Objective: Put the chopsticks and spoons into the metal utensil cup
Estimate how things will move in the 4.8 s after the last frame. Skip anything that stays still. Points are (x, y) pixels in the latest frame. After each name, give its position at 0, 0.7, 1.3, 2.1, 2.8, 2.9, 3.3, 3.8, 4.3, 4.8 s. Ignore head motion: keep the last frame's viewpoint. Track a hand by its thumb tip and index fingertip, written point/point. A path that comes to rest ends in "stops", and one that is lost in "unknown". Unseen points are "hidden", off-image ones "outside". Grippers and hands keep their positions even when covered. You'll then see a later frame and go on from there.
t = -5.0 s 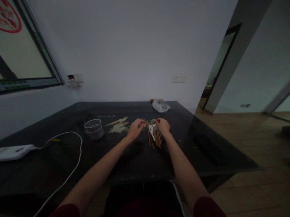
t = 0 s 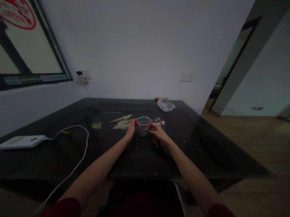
pair of brown wooden chopsticks: hidden hidden hidden hidden hidden hidden (155, 132) (154, 122) (154, 122) (153, 118)
white ceramic soup spoon: (155, 125) (155, 125) (155, 125) (153, 127) hidden hidden hidden (156, 132) stops
right hand: (149, 132)/(146, 125) (155, 128)/(152, 128) (154, 130)/(152, 130) (153, 131)/(152, 131) (151, 130)/(151, 128) (152, 130)/(151, 128) (152, 130)/(152, 127) (155, 125)/(156, 121) (153, 123)/(155, 120) (152, 127)/(153, 123)

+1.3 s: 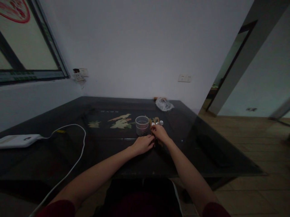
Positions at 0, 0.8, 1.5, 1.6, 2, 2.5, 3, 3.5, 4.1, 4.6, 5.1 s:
pair of brown wooden chopsticks: hidden hidden hidden hidden (153, 131) (152, 122) (153, 122) (152, 117) stops
white ceramic soup spoon: (153, 125) (152, 126) hidden hidden hidden (154, 131) stops
left hand: (153, 144)/(153, 141) (153, 145)/(153, 141) (151, 139)/(150, 140) (151, 139)/(150, 140) (150, 139)/(149, 141) (150, 139)/(149, 140) (151, 131)/(152, 137) (153, 134)/(152, 134) (152, 134)/(151, 136) (150, 137)/(149, 139) (149, 138)/(149, 138)
right hand: (152, 130)/(150, 129) (151, 131)/(150, 130) (149, 129)/(149, 128) (150, 129)/(149, 127) (150, 130)/(150, 126) (153, 124)/(154, 120) (151, 123)/(153, 120) (151, 126)/(151, 122) (151, 122)/(150, 123) (151, 121)/(150, 122) (151, 122)/(150, 121)

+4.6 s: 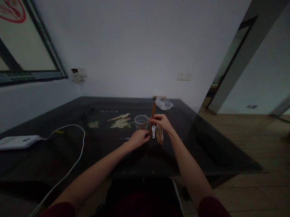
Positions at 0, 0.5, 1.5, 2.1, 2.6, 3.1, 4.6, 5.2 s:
pair of brown wooden chopsticks: (152, 118) (152, 118) (152, 118) (151, 119) (152, 118) (152, 118) (142, 110) (142, 113)
left hand: (150, 137)/(149, 138) (149, 137)/(149, 137) (150, 138)/(148, 138) (149, 137)/(147, 137) (138, 117)/(135, 110) (144, 131)/(141, 120) stops
right hand: (150, 121)/(150, 121) (150, 121)/(149, 120) (150, 122)/(151, 122) (150, 122)/(151, 122) (149, 121)/(150, 121) (150, 119)/(151, 119) (139, 110)/(141, 109) (140, 113)/(141, 112)

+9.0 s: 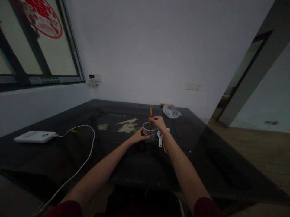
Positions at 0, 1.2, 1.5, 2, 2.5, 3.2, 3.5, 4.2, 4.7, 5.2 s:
left hand: (150, 138)/(149, 127) (150, 138)/(149, 128) (150, 138)/(148, 127) (148, 134)/(147, 124) (139, 121)/(140, 120) (140, 118)/(142, 119) (171, 137)/(173, 138) (161, 146)/(158, 143) (160, 146)/(158, 145) (161, 146)/(159, 145)
right hand: (149, 118)/(150, 121) (169, 122)/(167, 125) (169, 131)/(168, 135) (169, 132)/(167, 136) (169, 132)/(168, 136) (169, 132)/(167, 137) (169, 134)/(167, 137) (163, 138)/(163, 139) (160, 139)/(162, 141) (158, 138)/(161, 140)

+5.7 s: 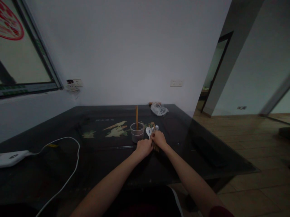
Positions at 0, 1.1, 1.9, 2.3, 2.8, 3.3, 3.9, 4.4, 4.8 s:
white ceramic soup spoon: (149, 132) (162, 133) stops
pair of light wooden chopsticks: hidden hidden hidden hidden (152, 135) (151, 135) (153, 133) (151, 124) (142, 126)
left hand: (152, 144)/(151, 143) (154, 144)/(151, 146) (152, 142)/(151, 141) (154, 139)/(152, 136) (153, 135)/(150, 133) (154, 133)/(153, 132) (157, 129)/(155, 127) (153, 122)/(151, 126) (144, 128)/(144, 129)
right hand: (151, 136)/(152, 138) (164, 135)/(164, 136) (163, 136)/(164, 136) (163, 133)/(165, 135) (163, 133)/(165, 134) (163, 133)/(164, 134) (164, 130)/(165, 133) (161, 125)/(160, 127) (141, 138)/(142, 140)

